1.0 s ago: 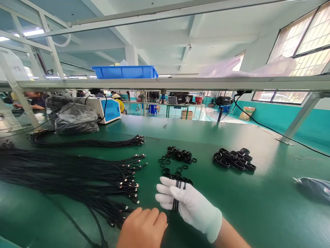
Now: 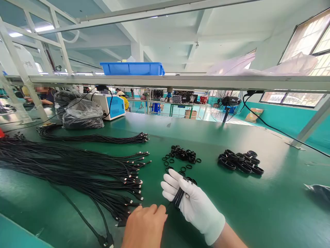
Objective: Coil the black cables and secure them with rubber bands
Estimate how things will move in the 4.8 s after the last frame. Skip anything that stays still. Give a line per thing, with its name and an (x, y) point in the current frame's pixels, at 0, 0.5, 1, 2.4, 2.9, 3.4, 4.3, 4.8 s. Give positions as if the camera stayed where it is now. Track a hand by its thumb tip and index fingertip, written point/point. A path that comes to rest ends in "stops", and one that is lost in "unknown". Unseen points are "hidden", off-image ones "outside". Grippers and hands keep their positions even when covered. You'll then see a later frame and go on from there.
black cable: (179, 196) (166, 228) (172, 225) (186, 232) (174, 224) (169, 213) (168, 214) (170, 212)
left hand: (158, 212)/(159, 220) (163, 218)/(155, 210) (161, 206)/(162, 215) (174, 227)/(187, 217) (165, 210)/(179, 214) (160, 207)/(173, 210) (160, 209)/(167, 207) (159, 206)/(169, 196)
right hand: (183, 177)/(172, 172) (164, 231)/(147, 232) (166, 220)/(153, 231) unknown

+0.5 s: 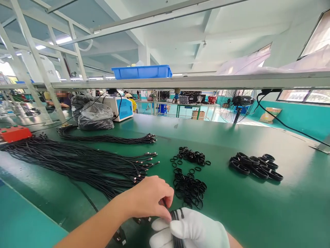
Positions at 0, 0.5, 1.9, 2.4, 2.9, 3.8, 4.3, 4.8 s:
black cable: (176, 227) (182, 225) (197, 233) (185, 224) (179, 212) (178, 214) (180, 211) (195, 192)
left hand: (173, 217)/(165, 209) (171, 205)/(172, 215) (185, 227)/(198, 218) (176, 209)/(190, 214) (170, 206)/(183, 210) (170, 208)/(177, 206) (169, 205)/(178, 196) (162, 184)/(170, 183)
right hand: (175, 229)/(158, 229) (176, 219)/(164, 229) unknown

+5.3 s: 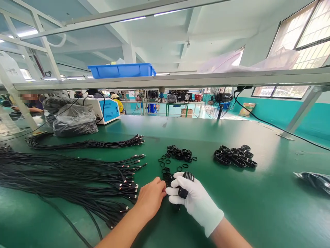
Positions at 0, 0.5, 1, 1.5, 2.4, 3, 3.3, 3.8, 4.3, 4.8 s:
black cable: (186, 185) (176, 193) (168, 208) (170, 204) (167, 208) (180, 191) (179, 192) (174, 194) (171, 200) (165, 210)
black rubber band: hidden (154, 201) (154, 201) (154, 201) (154, 201) (154, 201) (153, 200) (165, 203) (161, 210) (168, 227)
left hand: (162, 192)/(164, 195) (153, 191)/(157, 194) (157, 202)/(168, 201) (159, 194)/(165, 191) (159, 200)/(164, 202) (150, 192)/(151, 196) (156, 200)/(154, 204) (161, 202)/(160, 209) (156, 210)/(157, 210) (166, 231)/(168, 203)
right hand: (178, 175)/(177, 175) (166, 199)/(166, 191) (160, 233)/(156, 225) (161, 217)/(158, 214) (159, 226)/(156, 215) (169, 188)/(171, 185) (168, 189)/(172, 186) (168, 203)/(167, 194) (161, 217)/(159, 188) (163, 230)/(167, 182)

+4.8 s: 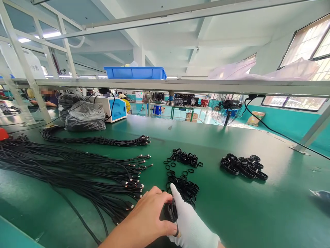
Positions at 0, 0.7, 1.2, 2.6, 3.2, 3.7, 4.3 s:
black cable: (172, 212) (181, 208) (182, 205) (168, 200) (166, 205) (170, 198) (172, 194)
black rubber band: (175, 229) (172, 211) (178, 206) hidden hidden (172, 199) (171, 196)
left hand: (173, 233)/(175, 205) (167, 230)/(173, 244) (175, 202)/(173, 202) (167, 198)/(164, 205) (156, 198)/(167, 196) (163, 191)/(167, 184) (155, 178)/(158, 178)
right hand: (169, 231)/(173, 184) (180, 238)/(171, 207) (184, 228)/(176, 201) (165, 218)/(161, 199) (165, 229)/(159, 202) (177, 194)/(163, 200) (172, 209)/(169, 187)

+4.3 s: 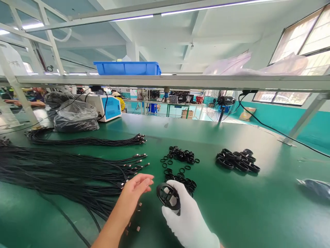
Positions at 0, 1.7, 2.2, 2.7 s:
black cable: (169, 196) (212, 170) stops
black cable: hidden hidden (89, 193) (118, 204)
left hand: (151, 179)/(154, 179) (117, 197)/(120, 200) (91, 181)/(92, 175) (106, 189)/(114, 191)

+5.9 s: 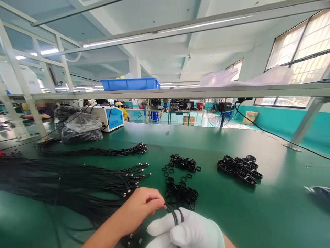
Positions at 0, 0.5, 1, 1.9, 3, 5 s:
black cable: (174, 215) (177, 213) (180, 211) (170, 225) (169, 223) (180, 243)
left hand: (162, 201)/(162, 212) (164, 228)/(162, 233) (150, 214)/(153, 224) (154, 215)/(158, 226) (163, 229)/(157, 221) unknown
right hand: (176, 239)/(153, 227) (175, 209)/(162, 207) (184, 205)/(169, 197) (172, 214)/(155, 205) (158, 216)/(158, 226) (177, 246)/outside

